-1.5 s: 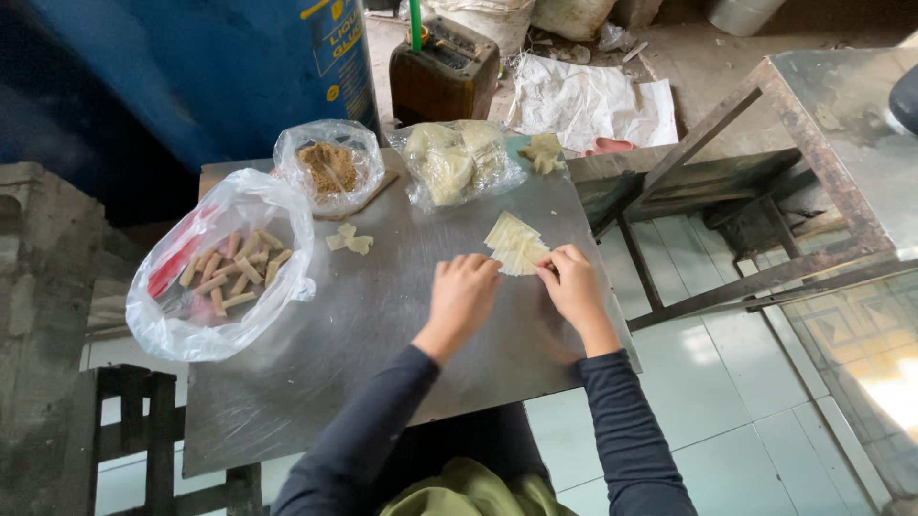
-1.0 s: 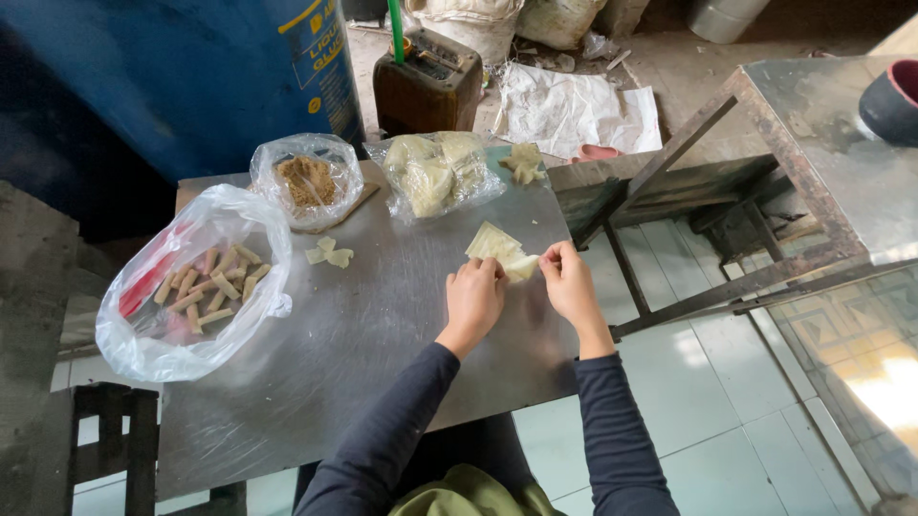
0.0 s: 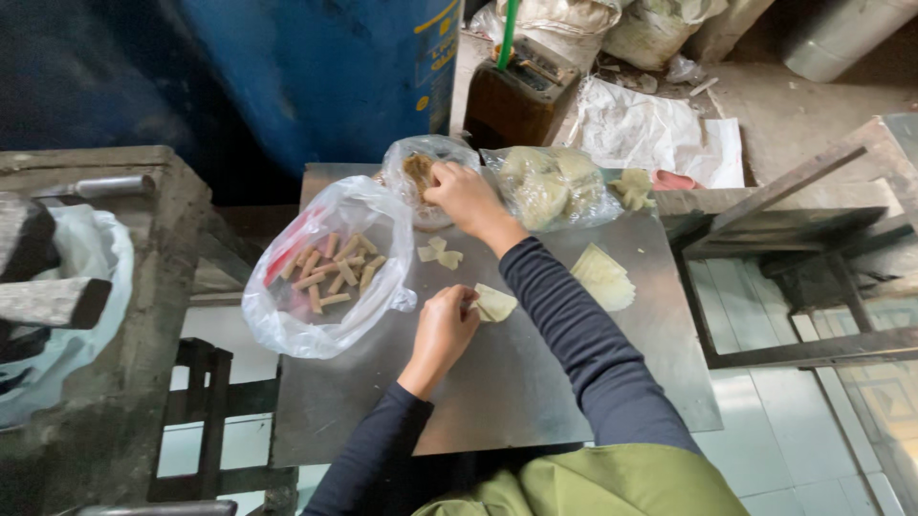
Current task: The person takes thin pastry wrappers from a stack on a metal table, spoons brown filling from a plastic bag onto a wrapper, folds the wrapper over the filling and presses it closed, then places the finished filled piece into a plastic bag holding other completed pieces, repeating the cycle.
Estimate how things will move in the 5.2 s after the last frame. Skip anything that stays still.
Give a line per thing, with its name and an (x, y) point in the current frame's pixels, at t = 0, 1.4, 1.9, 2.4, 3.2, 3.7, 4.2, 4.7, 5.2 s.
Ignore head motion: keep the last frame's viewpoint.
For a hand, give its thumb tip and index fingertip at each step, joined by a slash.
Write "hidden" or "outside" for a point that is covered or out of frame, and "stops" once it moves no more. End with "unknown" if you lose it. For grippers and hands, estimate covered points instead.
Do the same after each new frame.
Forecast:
small clear plastic spoon: hidden (448, 178) (463, 181) (506, 296) (509, 312) (458, 177) hidden hidden hidden
left hand: (473, 308)/(471, 295) (466, 304)/(461, 292) (464, 307)/(456, 293) (459, 308)/(454, 292) (450, 304)/(449, 293) (463, 308)/(460, 291) (472, 312)/(465, 298) (472, 308)/(465, 298) (461, 325)/(465, 314)
right hand: (435, 201)/(434, 201) (466, 168)/(458, 173) (499, 174)/(488, 174) (545, 287)/(534, 288) (544, 315)/(535, 312) (455, 203)/(460, 159) (505, 314)/(514, 305) (485, 319)/(485, 304) (487, 324)/(477, 311)

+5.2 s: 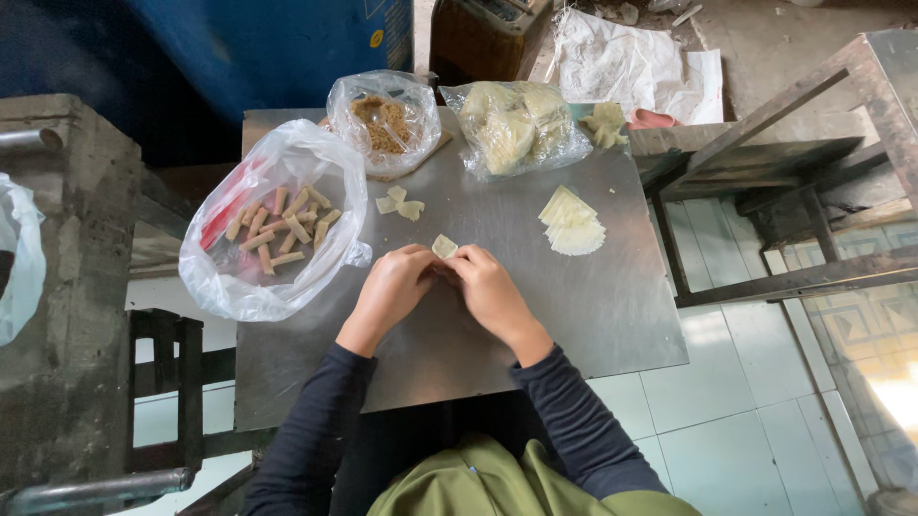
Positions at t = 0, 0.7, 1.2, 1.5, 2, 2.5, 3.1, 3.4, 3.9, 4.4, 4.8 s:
thin pastry wrapper: hidden hidden hidden hidden hidden hidden hidden (570, 239) (570, 239) (571, 240) (605, 207)
left hand: (430, 278)/(434, 266) (424, 263)/(434, 258) (432, 270)/(435, 266) (441, 256)/(430, 252) (436, 245)/(430, 242) (435, 253)/(434, 255) (448, 249)/(437, 246) (332, 186)/(325, 193) (542, 247)/(547, 239) (550, 236)/(545, 232) (553, 232)/(556, 229)
right hand: (457, 275)/(445, 262) (451, 261)/(445, 257) (453, 268)/(458, 256) (450, 251)/(461, 246) (449, 243)/(456, 240) (456, 248)/(454, 248) (512, 221)/(522, 219) (594, 229)/(599, 229) (593, 250)/(574, 239) (562, 256)/(568, 235) (617, 196)/(613, 194)

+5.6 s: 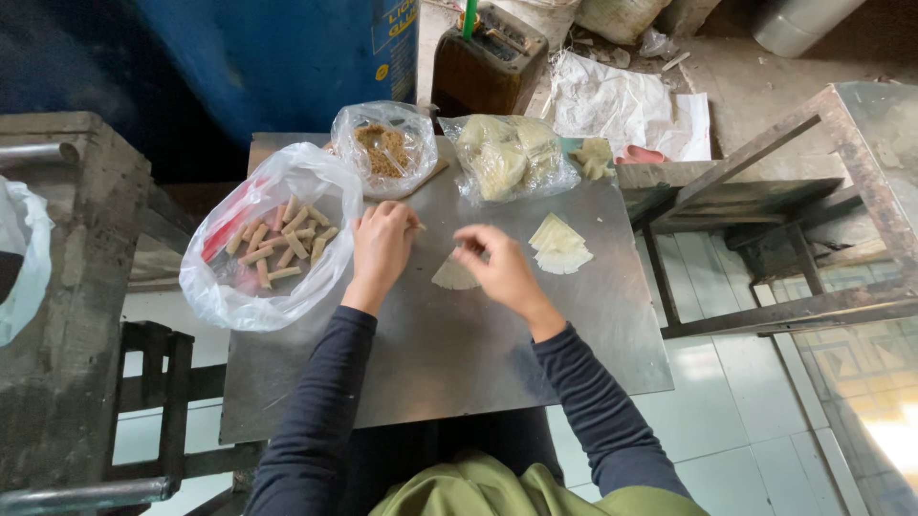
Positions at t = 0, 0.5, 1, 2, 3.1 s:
small clear plastic spoon: hidden hidden hidden (388, 138) (426, 150)
small pastry scrap: (417, 226) (460, 259) hidden hidden hidden
left hand: (417, 228)/(413, 220) (457, 268)/(454, 251) (450, 270)/(448, 261) (445, 281)/(431, 273) (442, 269)/(432, 253)
right hand: (453, 254)/(455, 238) (473, 265)/(471, 263) (490, 267)/(484, 258) (388, 147)/(386, 139) (467, 141)/(456, 142)

